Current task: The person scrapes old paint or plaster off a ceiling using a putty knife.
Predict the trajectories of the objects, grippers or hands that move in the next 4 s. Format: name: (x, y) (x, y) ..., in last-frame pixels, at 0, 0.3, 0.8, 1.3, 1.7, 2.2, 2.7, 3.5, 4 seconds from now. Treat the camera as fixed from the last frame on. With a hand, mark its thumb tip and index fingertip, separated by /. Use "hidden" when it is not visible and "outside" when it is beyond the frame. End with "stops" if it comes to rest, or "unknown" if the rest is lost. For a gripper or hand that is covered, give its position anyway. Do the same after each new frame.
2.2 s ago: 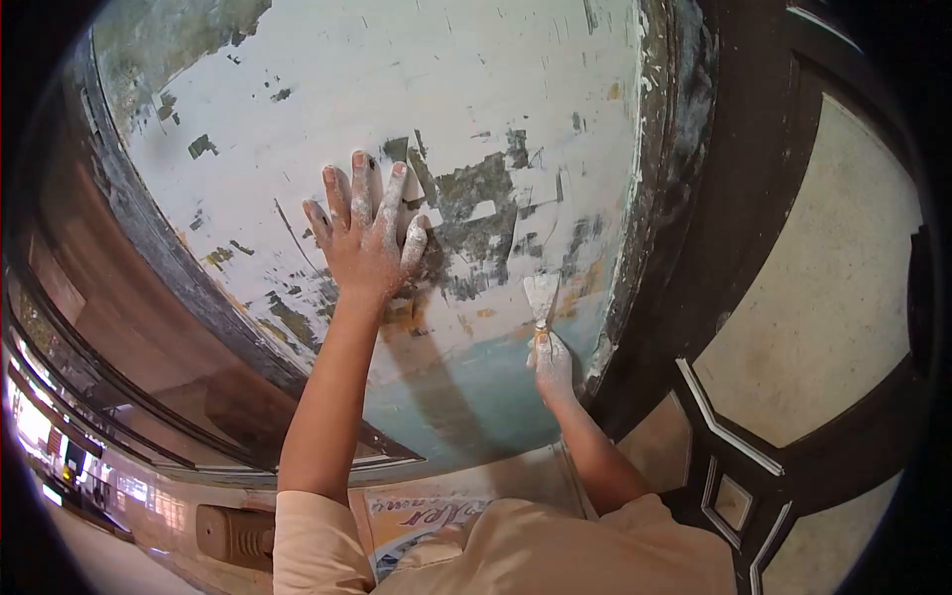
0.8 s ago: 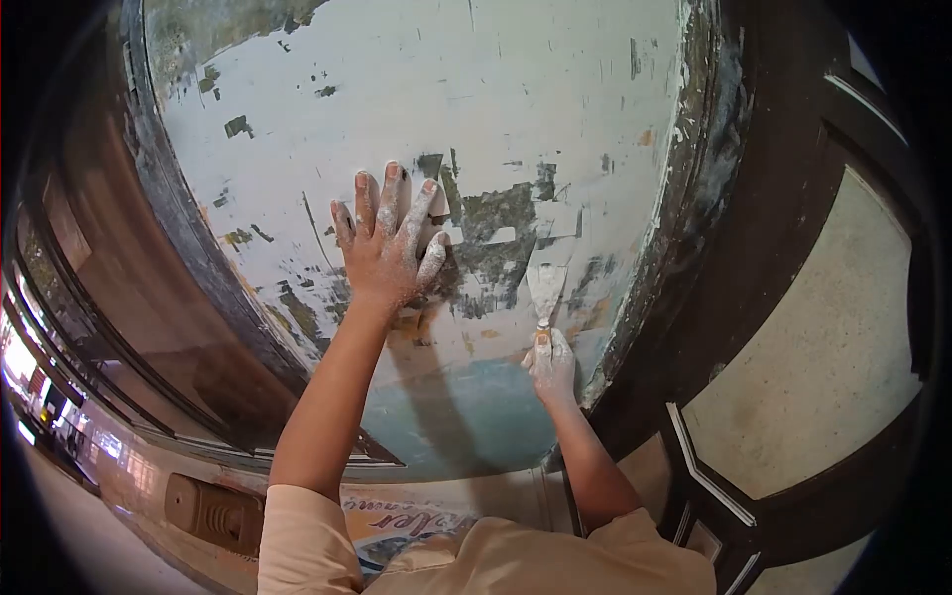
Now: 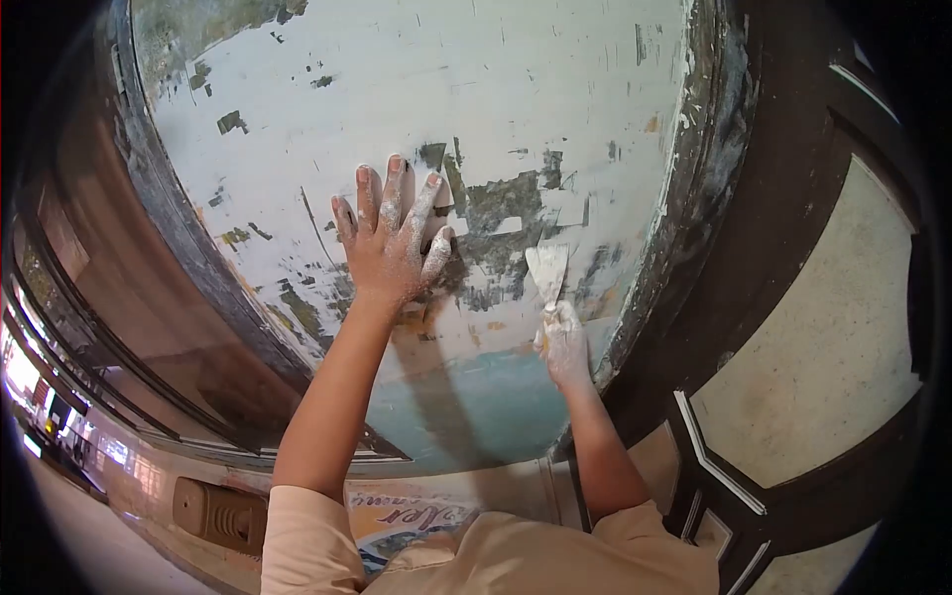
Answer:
putty knife with yellow handle: (549, 289) (547, 279) (547, 271) (563, 247) (569, 223) (559, 200) (530, 188) (563, 289) (509, 298)
left hand: (439, 230)/(431, 179) (439, 230)/(431, 181) (439, 230)/(432, 181) (439, 227)/(433, 181) (441, 229)/(437, 180) (441, 229)/(418, 174) (438, 230)/(412, 173) (427, 249)/(416, 197) (431, 253)/(419, 204)
right hand: (549, 308)/(544, 313) (544, 302)/(541, 308) (544, 290)/(544, 301) (569, 270)/(576, 267) (591, 242)/(603, 234) (581, 200)/(618, 199) (569, 174)/(597, 162) (564, 316)/(575, 317) (506, 311)/(500, 327)

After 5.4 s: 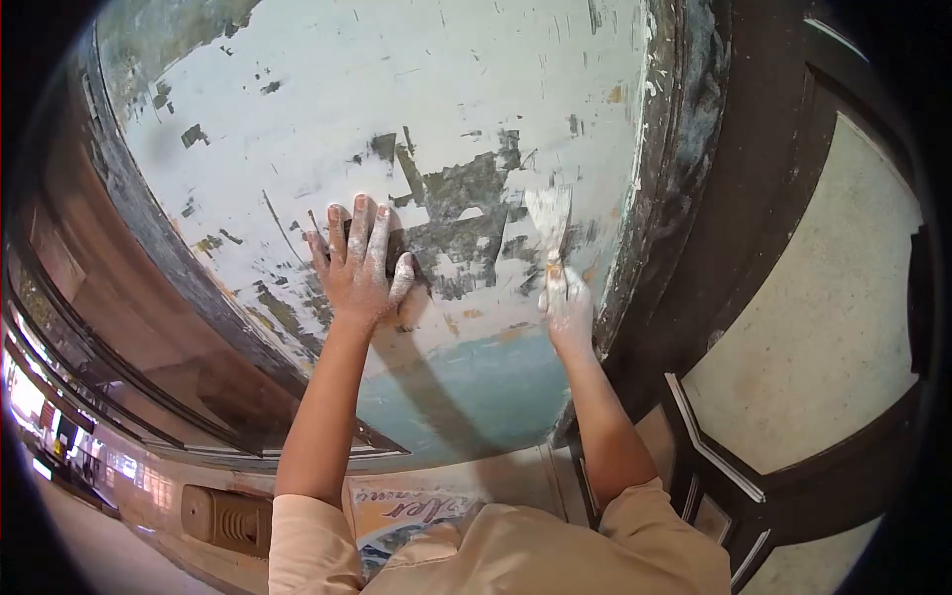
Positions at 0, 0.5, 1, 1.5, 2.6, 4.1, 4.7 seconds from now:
putty knife with yellow handle: (552, 238) (551, 236) (546, 262) (515, 291) (445, 365) (401, 332) (405, 390)
left hand: (400, 255)/(381, 209) (397, 253)/(375, 212) (399, 255)/(377, 212) (398, 269)/(386, 230) (277, 230)/(267, 185) (310, 296)/(304, 264) (312, 297)/(305, 264)
right hand: (554, 277)/(543, 293) (552, 274)/(543, 286) (550, 296)/(539, 310) (513, 324)/(503, 338) (444, 377)/(443, 391) (402, 363)/(400, 374) (403, 400)/(406, 407)

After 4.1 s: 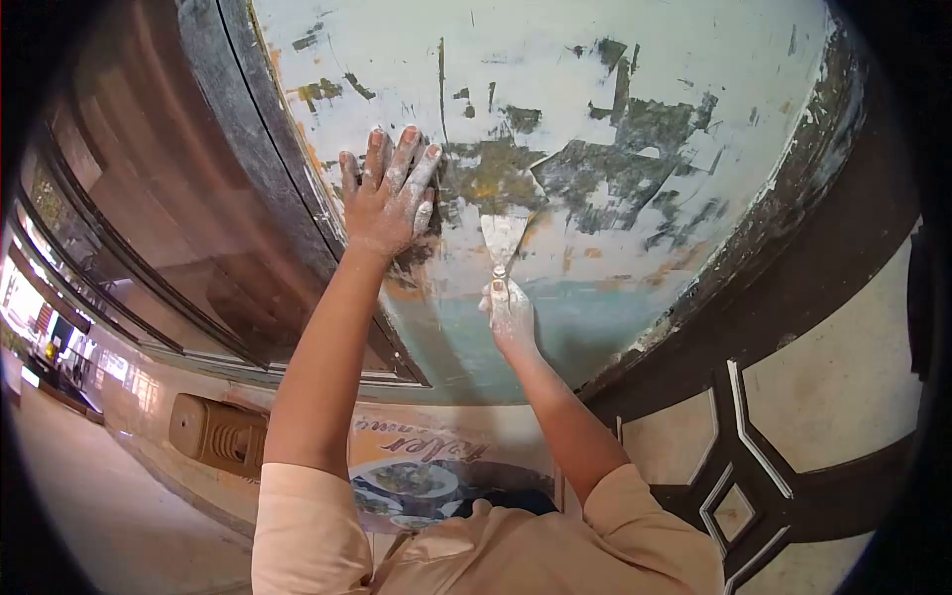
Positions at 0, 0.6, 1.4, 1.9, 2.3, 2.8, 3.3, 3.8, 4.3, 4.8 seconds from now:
putty knife with yellow handle: (501, 256) (479, 321) (497, 317) (532, 284) (549, 287) (606, 237) (648, 210) (699, 206) (702, 214) (714, 212)
left hand: (422, 190)/(434, 149) (423, 191)/(433, 149) (425, 185)/(432, 141) (423, 198)/(430, 156) (424, 191)/(431, 148) (423, 193)/(431, 148) (429, 198)/(433, 150) (433, 197)/(434, 147) (437, 203)/(431, 156) (438, 204)/(426, 153)
right hand: (498, 290)/(487, 302) (476, 331)/(473, 340) (489, 325)/(485, 327) (525, 310)/(519, 322) (547, 313)/(552, 303) (580, 299)/(573, 296) (634, 251)/(620, 257) (688, 253)/(673, 257) (685, 256)/(674, 257) (701, 250)/(683, 254)

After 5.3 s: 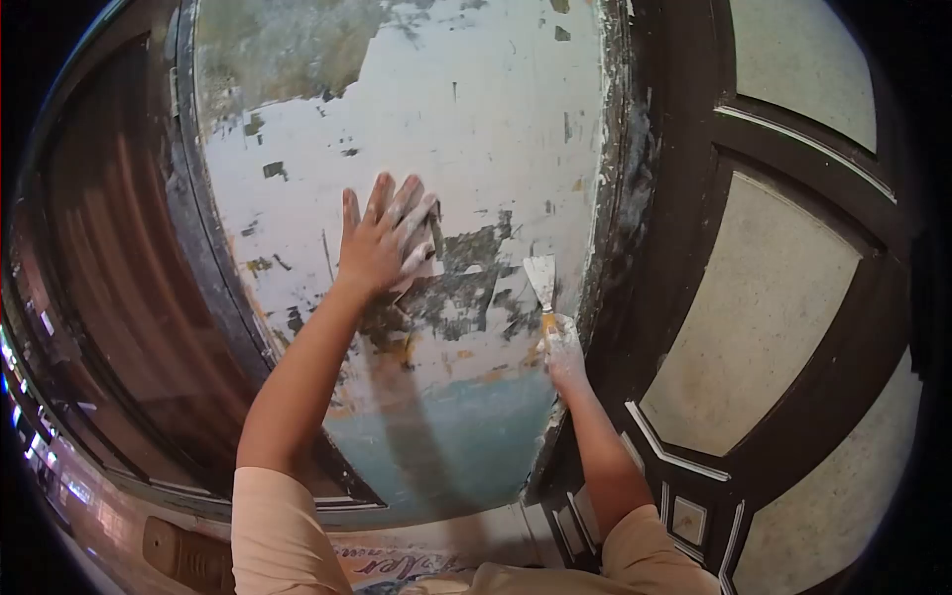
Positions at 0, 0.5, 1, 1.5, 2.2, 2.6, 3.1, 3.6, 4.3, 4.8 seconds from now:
putty knife with yellow handle: (546, 295) (539, 327) (541, 299) (552, 274) (562, 267) (539, 366) (528, 386) (519, 389) (511, 341) (500, 316)
left hand: (422, 245)/(429, 197) (451, 158)/(453, 113) (447, 162)/(453, 116) unknown
right hand: (549, 332)/(547, 325) (530, 355)/(542, 340) (535, 326)/(544, 308) (548, 303)/(556, 284) (559, 301)/(565, 283) (539, 383)/(541, 368) (526, 404)/(526, 400) (523, 407)/(519, 411) (512, 366)/(511, 369) (499, 343)/(499, 350)

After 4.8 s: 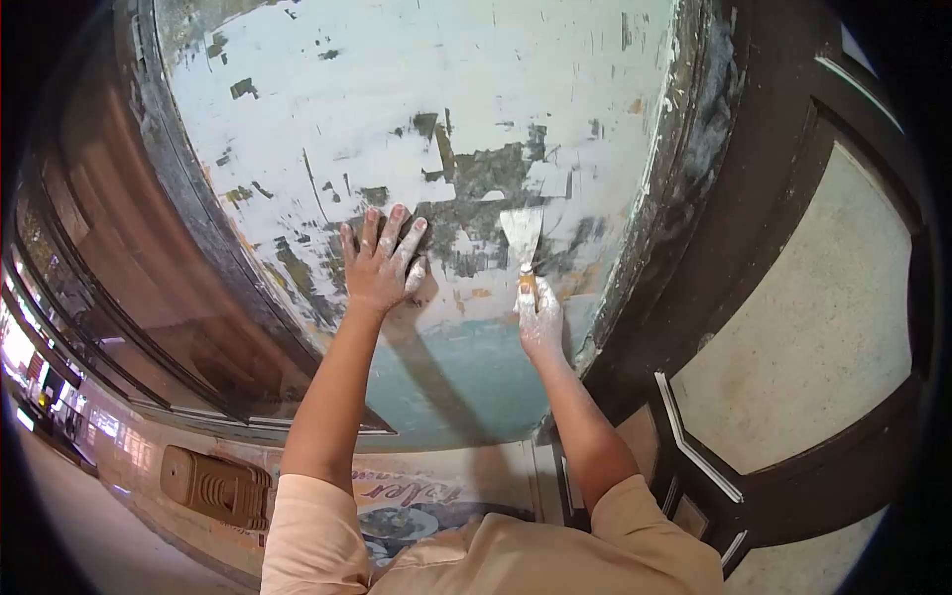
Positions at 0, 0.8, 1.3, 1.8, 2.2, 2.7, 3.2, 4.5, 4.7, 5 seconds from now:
putty knife with yellow handle: (525, 254) (514, 347) (509, 354) (495, 341) (465, 343) (445, 350) (502, 333) (542, 308) (555, 352) (567, 323)
left hand: (417, 255)/(420, 221) (417, 255)/(421, 222) (418, 259)/(421, 225) (393, 267)/(400, 235) (340, 277)/(342, 250) (340, 280)/(342, 252) (338, 279)/(340, 250) (470, 273)/(471, 242) stops
right hand: (521, 287)/(520, 294) (508, 364)/(501, 369) (504, 375)/(497, 384) (490, 364)/(484, 375) (464, 364)/(460, 373) (442, 369)/(441, 375) (495, 353)/(492, 362) (542, 330)/(535, 336) (553, 363)/(544, 366) (562, 343)/(554, 349)

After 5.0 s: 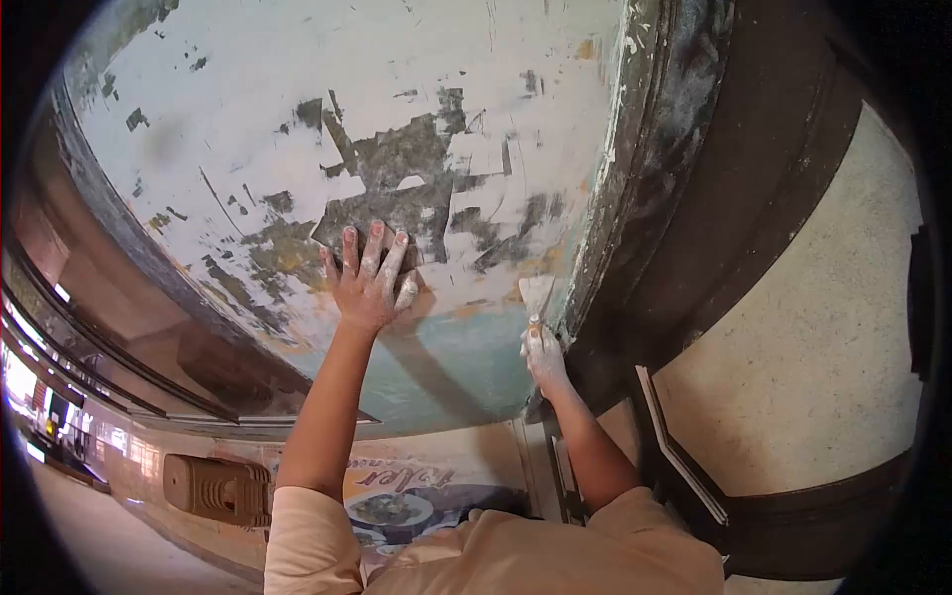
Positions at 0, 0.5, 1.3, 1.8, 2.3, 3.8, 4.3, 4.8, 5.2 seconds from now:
putty knife with yellow handle: (535, 309) (542, 331) (542, 308) (540, 343) (539, 334) (547, 292) (518, 280) (471, 45) outside
left hand: (407, 270)/(400, 236) (408, 270)/(396, 234) (408, 270)/(398, 234) (407, 269)/(397, 232) (408, 270)/(398, 234) (409, 270)/(402, 232) (410, 273)/(400, 223) (251, 59)/outside (249, 63)/outside
right hand: (530, 333)/(523, 339) (539, 357)/(534, 358) (540, 341)/(533, 346) (540, 362)/(537, 362) (535, 362)/(537, 354) (565, 314)/(550, 309) (525, 314)/(533, 293) (493, 116)/(495, 77) outside

